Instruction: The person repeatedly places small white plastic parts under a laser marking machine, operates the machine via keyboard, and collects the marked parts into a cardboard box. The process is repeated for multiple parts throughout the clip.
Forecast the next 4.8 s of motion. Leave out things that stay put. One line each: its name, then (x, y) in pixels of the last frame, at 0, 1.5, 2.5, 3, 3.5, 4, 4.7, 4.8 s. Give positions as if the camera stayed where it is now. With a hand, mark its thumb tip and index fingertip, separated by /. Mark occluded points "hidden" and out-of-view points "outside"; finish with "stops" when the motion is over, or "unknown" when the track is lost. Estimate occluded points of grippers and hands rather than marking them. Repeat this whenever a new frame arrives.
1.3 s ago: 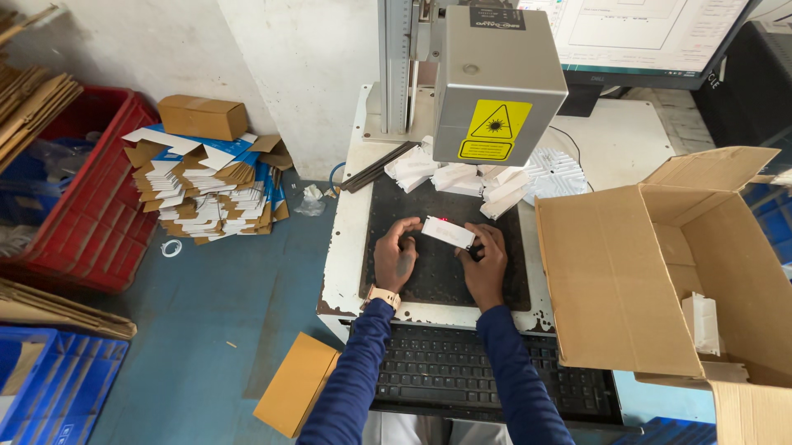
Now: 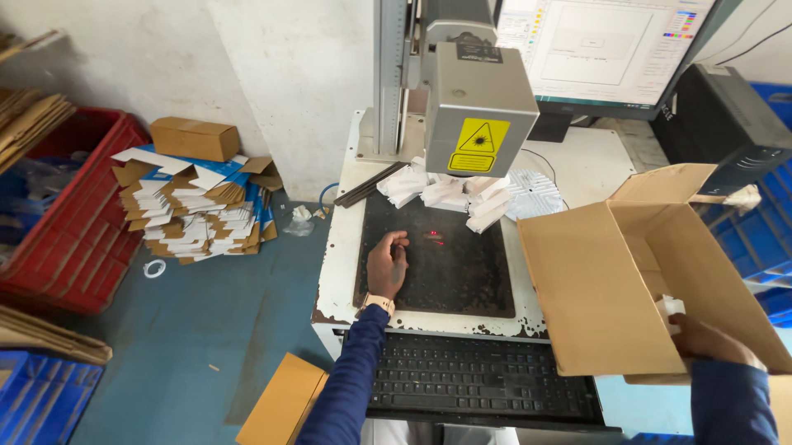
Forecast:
white plastic part: (672, 310) (438, 243) (438, 236) stops
right hand: (656, 344)/(666, 315) (463, 244)/(463, 248) (453, 262)/(459, 245) stops

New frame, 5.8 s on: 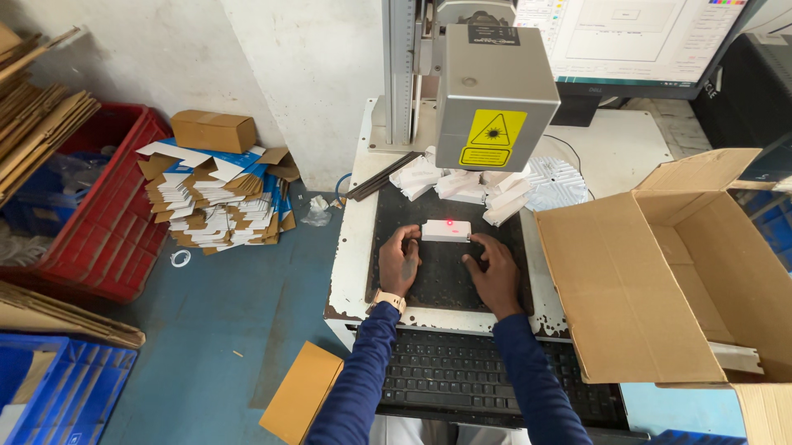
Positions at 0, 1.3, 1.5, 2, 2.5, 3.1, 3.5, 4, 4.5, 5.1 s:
left hand: (413, 241)/(416, 228) (398, 246)/(404, 233) stops
right hand: (465, 257)/(473, 236) (504, 388)/(515, 371) (504, 388)/(515, 370) (504, 388)/(515, 369) (505, 387)/(516, 368) (504, 387)/(517, 368) (543, 416)/(540, 394) (695, 355)/(690, 338) (679, 338)/(680, 323) (685, 319)/(680, 309)

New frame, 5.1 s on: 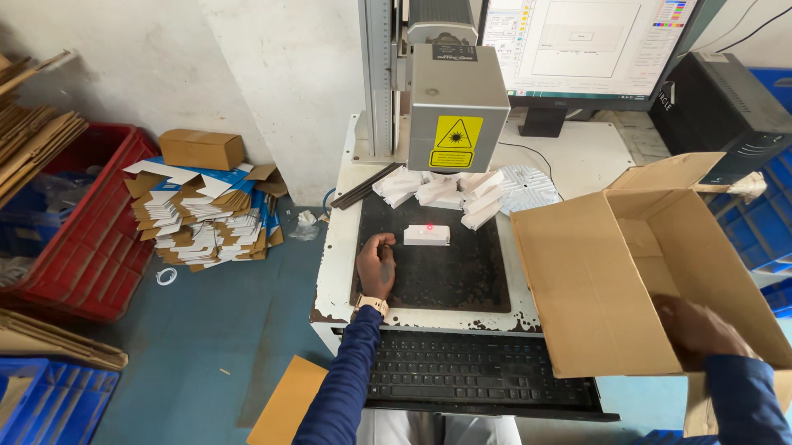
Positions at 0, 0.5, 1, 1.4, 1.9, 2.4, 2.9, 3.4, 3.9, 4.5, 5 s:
large open cardboard box: (648, 281) (645, 278) (646, 279) (649, 278) (653, 279) (661, 281) (666, 292) (654, 297) (655, 290) (654, 278) (650, 274)
left hand: (386, 247)/(391, 236) (386, 246)/(392, 238) (387, 245)/(392, 236) (387, 245)/(392, 237) (386, 245)/(392, 236) (387, 246)/(392, 235) (387, 245)/(393, 236) (386, 246)/(392, 238) (387, 246)/(393, 237) (387, 246)/(393, 236) (409, 248)/(402, 225)
right hand: (651, 307)/(647, 299) (648, 316)/(643, 303) (644, 332)/(635, 312) (649, 327)/(643, 320) (678, 288)/(682, 287) (662, 301)/(648, 308) (644, 312)/(635, 304) (633, 316)/(622, 302) (635, 306)/(627, 290) (644, 295)/(641, 281) (453, 309)/(457, 298)

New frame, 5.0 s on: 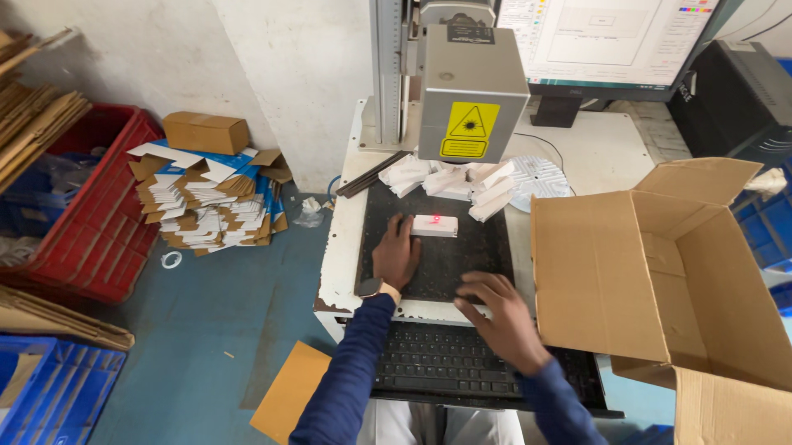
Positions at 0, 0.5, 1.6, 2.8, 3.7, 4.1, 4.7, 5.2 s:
white plastic part: (434, 225) (436, 221) (463, 187) (477, 179) (457, 205) (457, 205) (452, 194) (455, 193)
left hand: (417, 240)/(410, 217) (426, 234)/(409, 227) (419, 234)/(416, 227) (418, 232)/(416, 228) (418, 233)/(418, 231) (457, 264)/(455, 245) (449, 229)/(437, 209) (428, 224)/(428, 215)
right hand: (460, 305)/(465, 294) (455, 278)/(459, 274) (461, 219)/(471, 206) (479, 179)/(488, 164) (670, 324)/(655, 300) (640, 319)/(633, 300) (633, 309)/(626, 283) (635, 302)/(629, 289)

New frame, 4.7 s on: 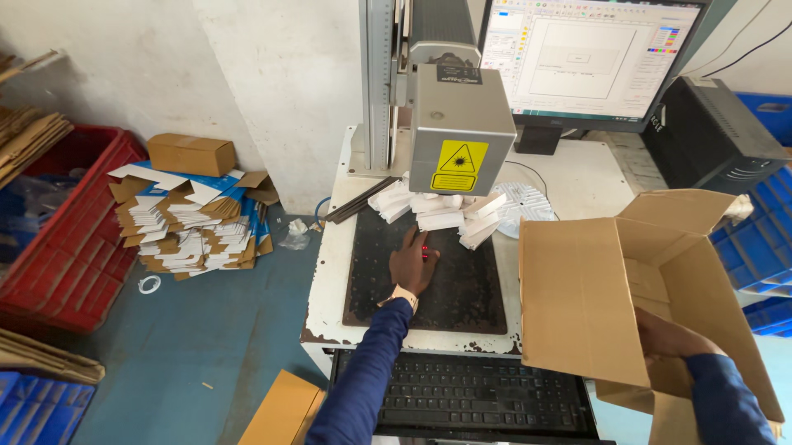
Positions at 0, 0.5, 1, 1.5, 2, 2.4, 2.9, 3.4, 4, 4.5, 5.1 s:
white plastic part: hidden hidden (710, 250) (435, 278) (423, 256) (424, 249) stops
white plastic part: hidden hidden (668, 310) (465, 336) (469, 299) (463, 294) (505, 288) stops
left hand: (436, 254)/(424, 234) (416, 250)/(416, 240) (403, 263)/(406, 253) (404, 257)/(418, 256) (408, 258)/(408, 248) (409, 263)/(408, 241) (408, 262)/(404, 238) (405, 260)/(398, 248) stops
right hand: (618, 333)/(610, 307) (619, 326)/(613, 312) (673, 296)/(676, 284) (458, 306)/(457, 300) (483, 277)/(480, 270) (486, 281)/(484, 263) (446, 281)/(453, 256) (434, 272)/(445, 251) stops

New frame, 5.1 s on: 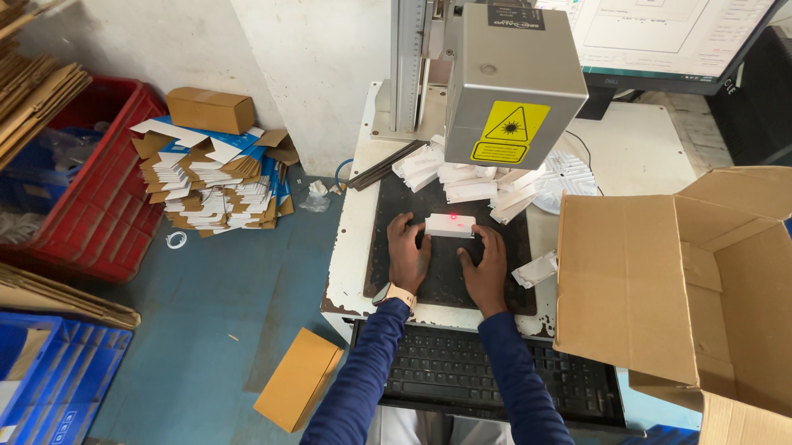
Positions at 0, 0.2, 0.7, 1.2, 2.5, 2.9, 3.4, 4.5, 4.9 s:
left hand: (427, 237)/(422, 227) (426, 236)/(422, 227) (425, 237)/(421, 227) (426, 237)/(421, 227) (423, 237)/(413, 214) (411, 235)/(409, 215) (413, 240)/(413, 222) stops
right hand: (460, 252)/(473, 228) (459, 252)/(473, 228) (459, 252)/(472, 229) (459, 252)/(472, 229) (468, 254)/(479, 240) (500, 376)/(511, 369) (506, 380)/(513, 375) stops

